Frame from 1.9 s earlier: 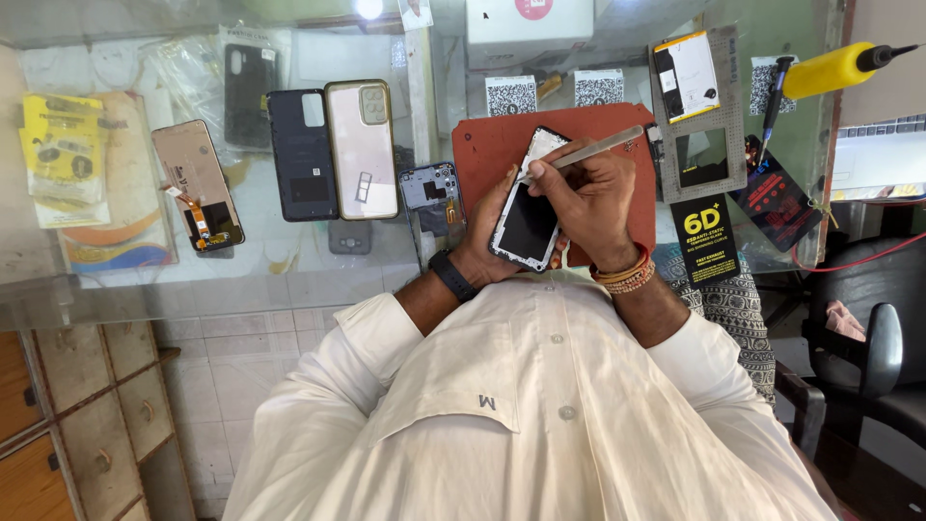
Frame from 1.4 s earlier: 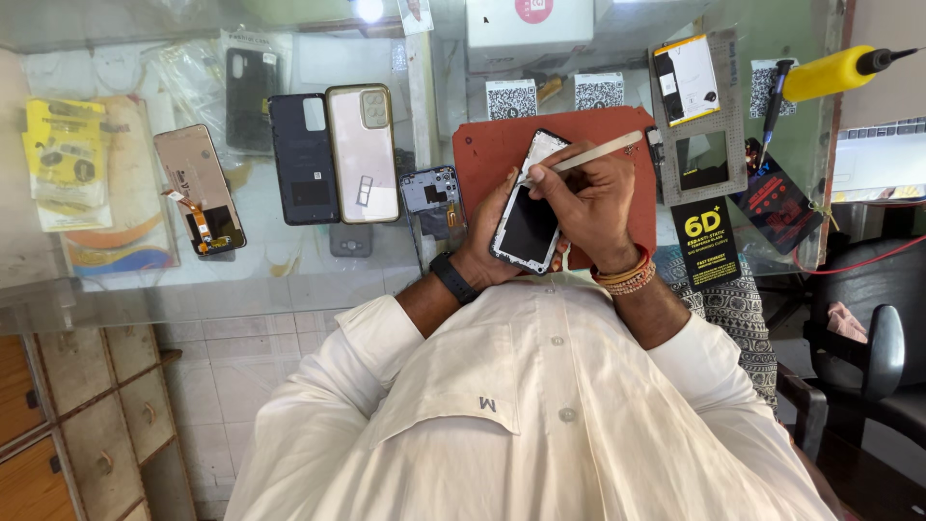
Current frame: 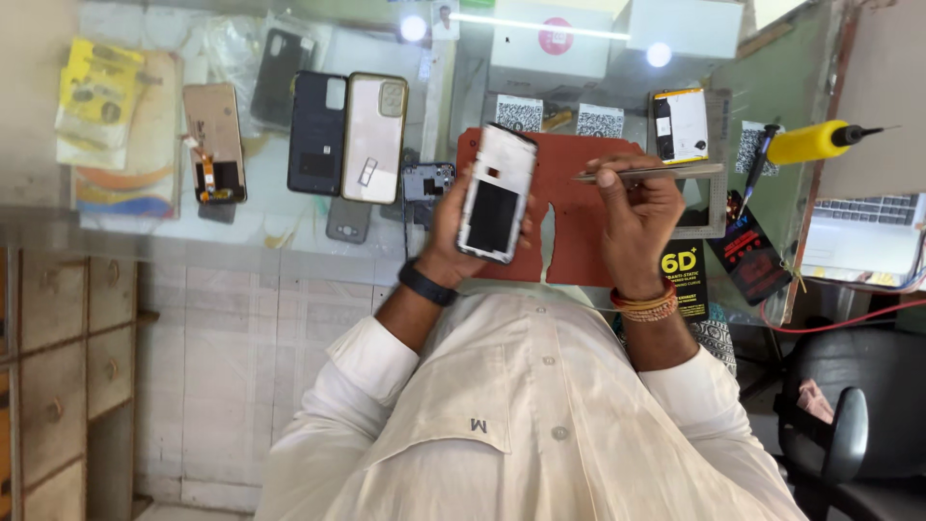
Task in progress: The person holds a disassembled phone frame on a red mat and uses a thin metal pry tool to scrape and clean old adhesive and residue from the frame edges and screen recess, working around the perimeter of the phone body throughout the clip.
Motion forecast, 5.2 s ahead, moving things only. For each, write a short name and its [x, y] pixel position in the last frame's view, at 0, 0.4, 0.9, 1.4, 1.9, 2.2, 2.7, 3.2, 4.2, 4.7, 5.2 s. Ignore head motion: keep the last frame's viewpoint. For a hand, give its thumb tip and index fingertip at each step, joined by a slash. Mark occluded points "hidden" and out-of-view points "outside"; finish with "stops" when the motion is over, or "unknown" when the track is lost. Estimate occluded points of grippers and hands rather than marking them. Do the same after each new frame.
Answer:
disassembled phone frame: [496, 192] [499, 199] [529, 212] [534, 214] [530, 217] [530, 217] [528, 214] [527, 221] stops
thin metal pry tool: [651, 172] [638, 186] [575, 200] [577, 202] [576, 203] [576, 203] [577, 189] [581, 200] stops
left hand: [464, 162]/[525, 168] [460, 175]/[522, 168] [508, 176]/[548, 160] [516, 174]/[548, 146] [511, 176]/[545, 148] [510, 177]/[544, 150] [512, 173]/[548, 150] [512, 178]/[548, 151] [514, 182]/[549, 160] [511, 183]/[546, 163] [512, 179]/[552, 168]
right hand: [603, 169]/[609, 167] [589, 189]/[593, 183] [531, 200]/[536, 190] [535, 202]/[538, 194] [533, 203]/[537, 195] [532, 203]/[537, 195] [536, 187]/[541, 180] [538, 197]/[542, 191] stops

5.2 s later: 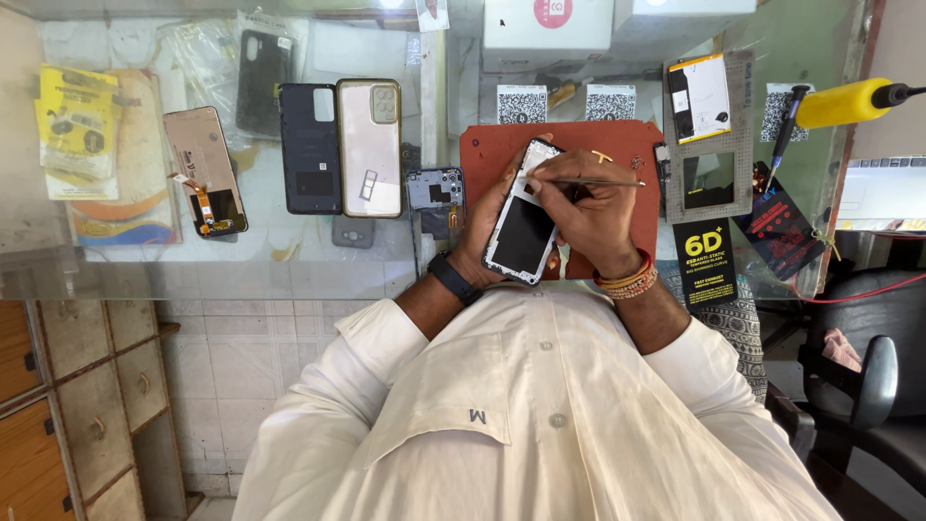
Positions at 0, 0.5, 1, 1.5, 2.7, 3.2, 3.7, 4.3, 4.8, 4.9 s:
thin metal pry tool: [583, 181] [588, 178] [584, 181] [583, 179] [586, 169] [588, 168] [586, 170] [591, 170] [539, 204] [533, 219]
left hand: [511, 165]/[552, 148] [510, 167]/[548, 145] [508, 165]/[549, 148] [508, 167]/[549, 147] [510, 169]/[550, 148] [514, 165]/[559, 166] [511, 169]/[556, 161] [512, 169]/[546, 144] stops
right hand: [539, 183]/[540, 177] [541, 180]/[543, 174] [537, 185]/[539, 178] [537, 182]/[538, 178] [541, 169]/[541, 163] [544, 164]/[544, 158] [541, 167]/[543, 161] [541, 169]/[543, 167] [538, 197]/[524, 183] [537, 192]/[523, 189]

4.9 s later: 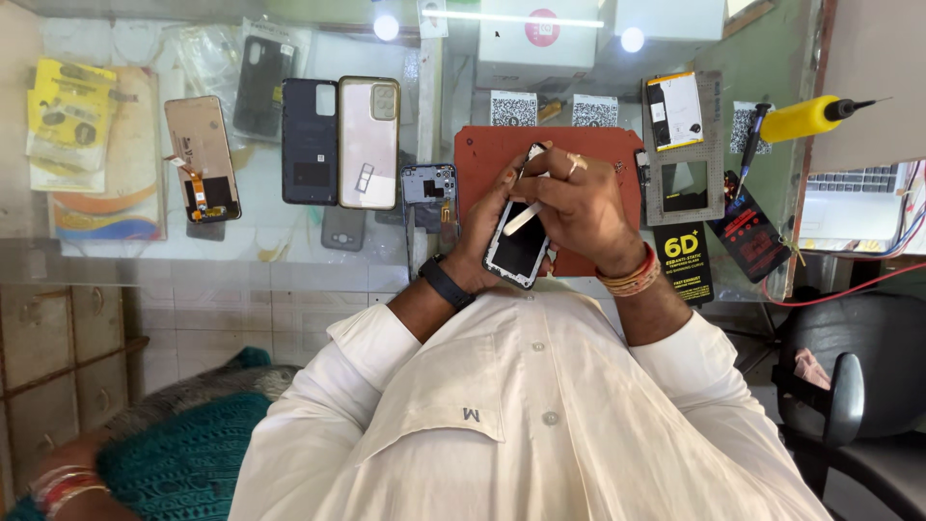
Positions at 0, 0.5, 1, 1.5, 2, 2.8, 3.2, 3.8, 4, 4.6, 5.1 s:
disassembled phone frame: [524, 217] [523, 221] [521, 228] [526, 228] [524, 227] [521, 231] [524, 230] [520, 233] [519, 239] stops
thin metal pry tool: [524, 217] [561, 208] [533, 241] [563, 224] [557, 232] [534, 198] [515, 201] [622, 136] [620, 122] [571, 198] [564, 199]
left hand: [507, 172]/[539, 152] [503, 180]/[538, 152] [505, 180]/[543, 154] [508, 179]/[544, 154] [502, 181]/[536, 157] [495, 173]/[529, 157] [500, 176]/[526, 156] [489, 172]/[533, 161] [491, 176]/[534, 164] [488, 174]/[532, 169] [490, 177]/[532, 171]
right hand: [528, 192]/[515, 187] [531, 197]/[537, 181] [529, 199]/[536, 194] [538, 199]/[531, 186] [547, 184]/[548, 178] [510, 185]/[513, 165] [512, 186]/[525, 177] [621, 126]/[631, 161] [606, 153]/[594, 152] [525, 201]/[522, 189] [527, 204]/[518, 192]

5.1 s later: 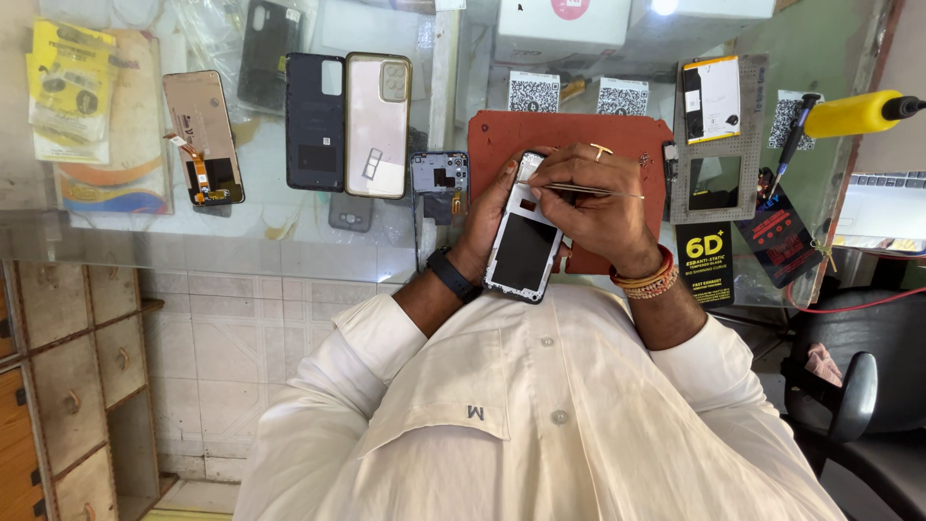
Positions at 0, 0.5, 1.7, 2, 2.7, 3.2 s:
thin metal pry tool: [584, 190] [585, 184] [587, 156] [580, 144] [578, 139] [590, 126]
left hand: [507, 160]/[551, 154] [507, 159]/[556, 156] [513, 161]/[563, 168] [511, 159]/[562, 179] [514, 160]/[559, 157] [515, 157]/[554, 161]
right hand: [545, 192]/[536, 180] [540, 184]/[537, 175] [536, 177]/[541, 176] [534, 166]/[538, 172] [529, 165]/[533, 171] [541, 142]/[544, 152]

